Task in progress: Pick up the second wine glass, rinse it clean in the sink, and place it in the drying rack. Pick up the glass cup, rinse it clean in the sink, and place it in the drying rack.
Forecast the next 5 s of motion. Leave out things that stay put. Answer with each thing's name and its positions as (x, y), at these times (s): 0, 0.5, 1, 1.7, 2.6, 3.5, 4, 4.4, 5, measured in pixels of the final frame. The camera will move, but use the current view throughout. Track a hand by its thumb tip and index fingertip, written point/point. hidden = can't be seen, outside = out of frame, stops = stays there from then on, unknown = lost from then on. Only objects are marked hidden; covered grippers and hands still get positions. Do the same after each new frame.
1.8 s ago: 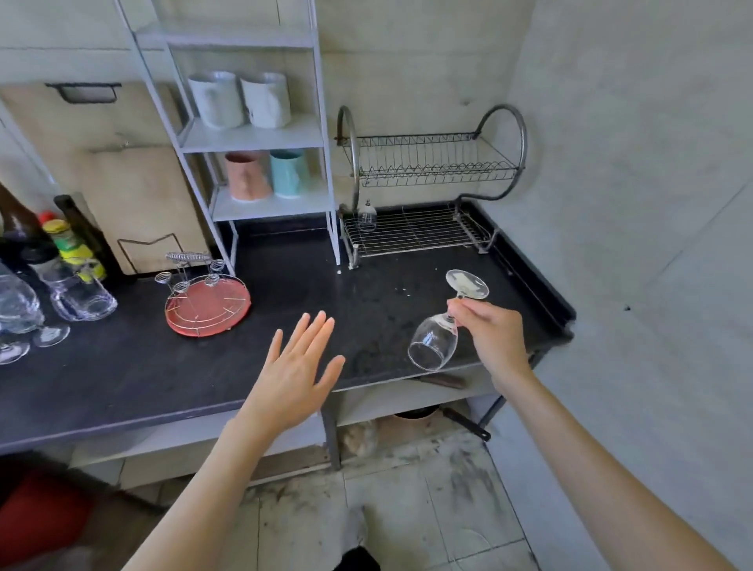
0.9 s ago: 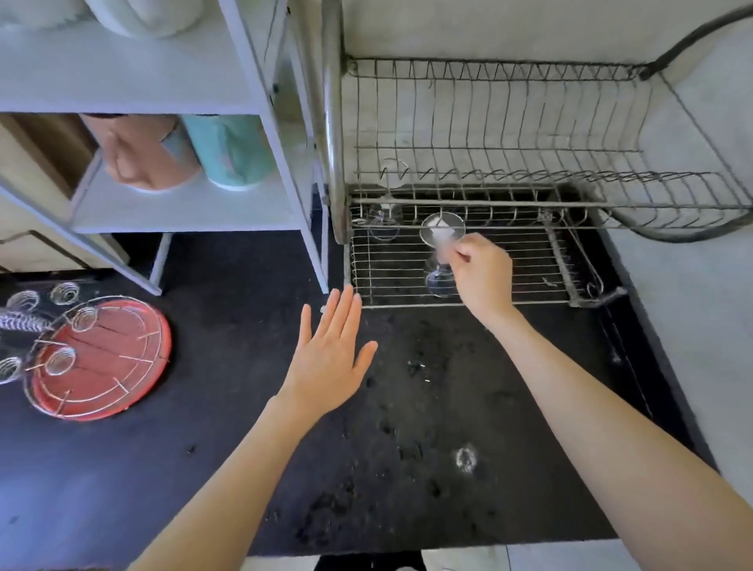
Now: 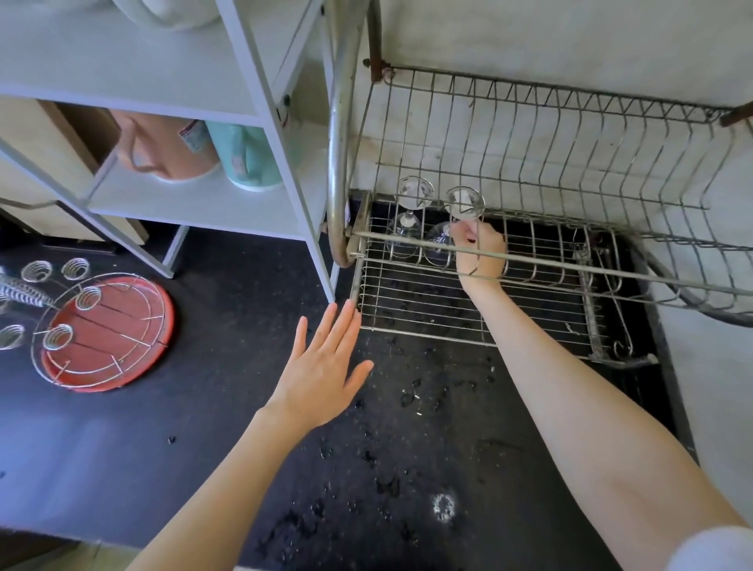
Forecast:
small clear wine glass: (452, 231) (434, 256) hidden hidden hidden hidden hidden hidden hidden
left hand: (371, 362)/(359, 303) (240, 428)/(228, 348) outside outside outside unknown
right hand: (454, 227)/(453, 235) (331, 361)/(342, 323) outside outside outside unknown

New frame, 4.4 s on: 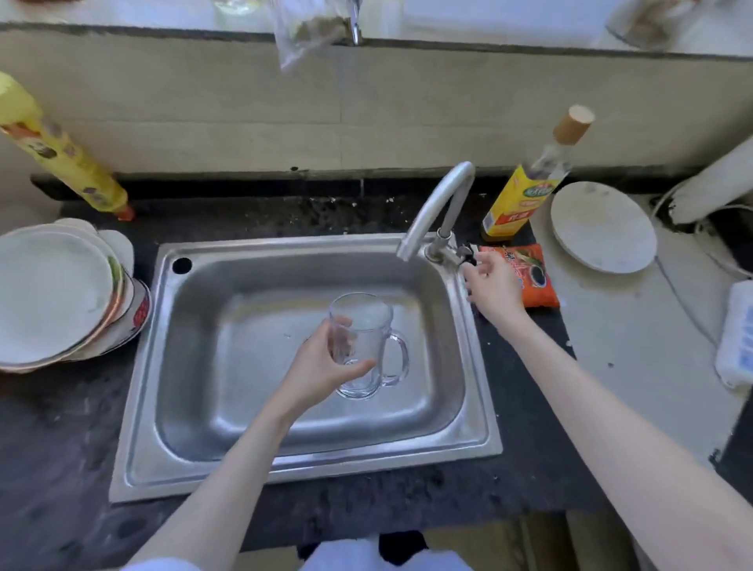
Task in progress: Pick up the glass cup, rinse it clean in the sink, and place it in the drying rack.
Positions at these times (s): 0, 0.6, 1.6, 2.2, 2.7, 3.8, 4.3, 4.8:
clear glass mug with handle: (361, 345) (379, 338) (389, 332) (406, 309) (393, 311) (384, 309) (386, 296) (403, 303)
left hand: (378, 365)/(357, 333) (394, 350)/(374, 325) (412, 334)/(386, 320) (409, 323)/(409, 309) (369, 264)/(387, 272) (409, 293)/(389, 285) (399, 276)/(369, 261) (392, 281)/(373, 253)
right hand: (465, 264)/(468, 261) (466, 250)/(458, 256) (420, 323)/(409, 327) (436, 296)/(422, 297) (429, 289)/(411, 289) (422, 291)/(403, 297) (412, 281)/(400, 270) (407, 286)/(385, 285)

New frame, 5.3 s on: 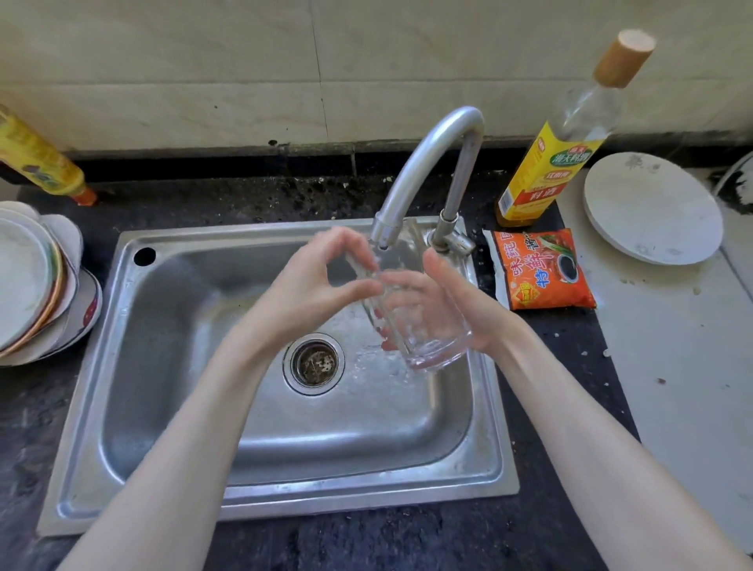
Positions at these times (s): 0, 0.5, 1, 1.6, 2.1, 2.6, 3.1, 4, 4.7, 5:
clear glass mug with handle: (412, 304) (384, 289) (389, 315) (382, 318) (398, 299) (396, 295) (398, 298) (406, 303) (401, 303) (383, 309)
left hand: (384, 287)/(377, 265) (369, 292)/(359, 288) (397, 356)/(421, 316) (406, 319)/(431, 319) (400, 350)/(422, 325) (387, 322)/(397, 315) (387, 288)/(377, 284) (375, 282)/(369, 313) (369, 290)/(365, 325) (339, 292)/(344, 319)
right hand: (415, 257)/(366, 286) (419, 268)/(403, 270) (415, 263)/(403, 285) (409, 268)/(394, 293) (429, 265)/(409, 293) (423, 267)/(413, 282) (428, 286)/(405, 310) (424, 312)/(404, 328) (477, 226)/(472, 246) (473, 246)/(479, 239)

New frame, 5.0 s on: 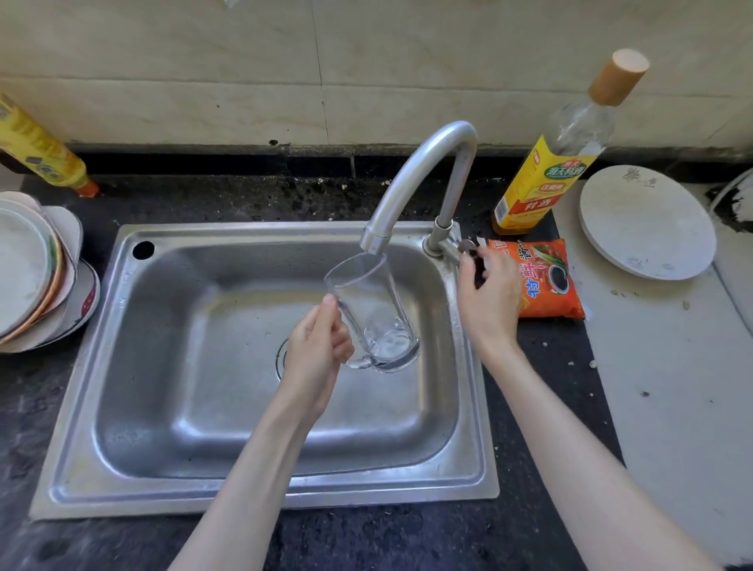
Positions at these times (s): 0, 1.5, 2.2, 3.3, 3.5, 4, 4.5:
clear glass mug with handle: (373, 313) (475, 417) hidden hidden hidden hidden hidden
left hand: (331, 295)/(334, 321) (431, 430)/(440, 465) unknown
right hand: (465, 254)/(472, 247) (538, 369)/(524, 375) unknown

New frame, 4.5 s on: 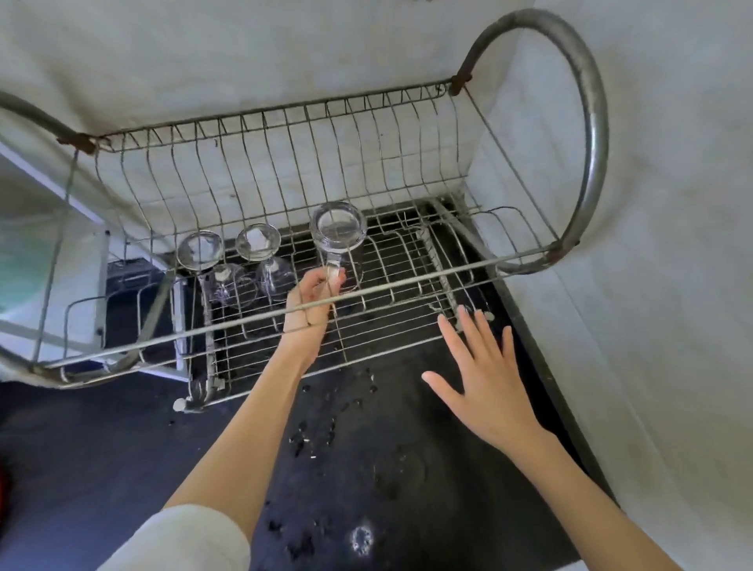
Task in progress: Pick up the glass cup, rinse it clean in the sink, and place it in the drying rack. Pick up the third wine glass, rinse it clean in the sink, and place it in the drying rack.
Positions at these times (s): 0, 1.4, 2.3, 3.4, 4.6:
left hand: (343, 280)/(346, 280) outside unknown
right hand: (427, 371)/(443, 310) outside outside unknown

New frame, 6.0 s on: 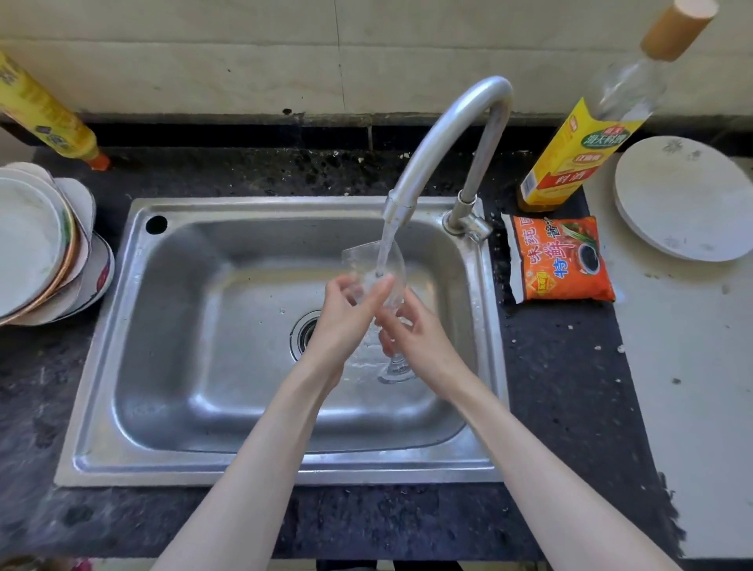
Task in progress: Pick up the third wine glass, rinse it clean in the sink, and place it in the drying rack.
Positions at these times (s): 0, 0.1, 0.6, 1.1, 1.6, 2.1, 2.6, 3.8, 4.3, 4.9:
larger clear wine glass: (381, 300) (374, 307) (398, 321) (393, 303) (381, 305) (395, 300) (402, 297) (353, 301) (346, 312) (385, 280)
left hand: (390, 276)/(359, 266) (389, 261)/(352, 245) (391, 282)/(361, 313) (371, 290)/(366, 306) (376, 311)/(363, 315) (387, 290)/(374, 291) (392, 287)/(373, 289) (313, 296)/(310, 303) (308, 306)/(316, 330) (374, 277)/(346, 238)
right hand: (373, 306)/(375, 281) (372, 316)/(365, 294) (392, 274)/(364, 310) (375, 288)/(381, 274) (369, 301)/(371, 276) (378, 311)/(385, 282) (376, 314)/(382, 279) (399, 284)/(392, 292) (385, 258)/(375, 255) (414, 322)/(398, 316)

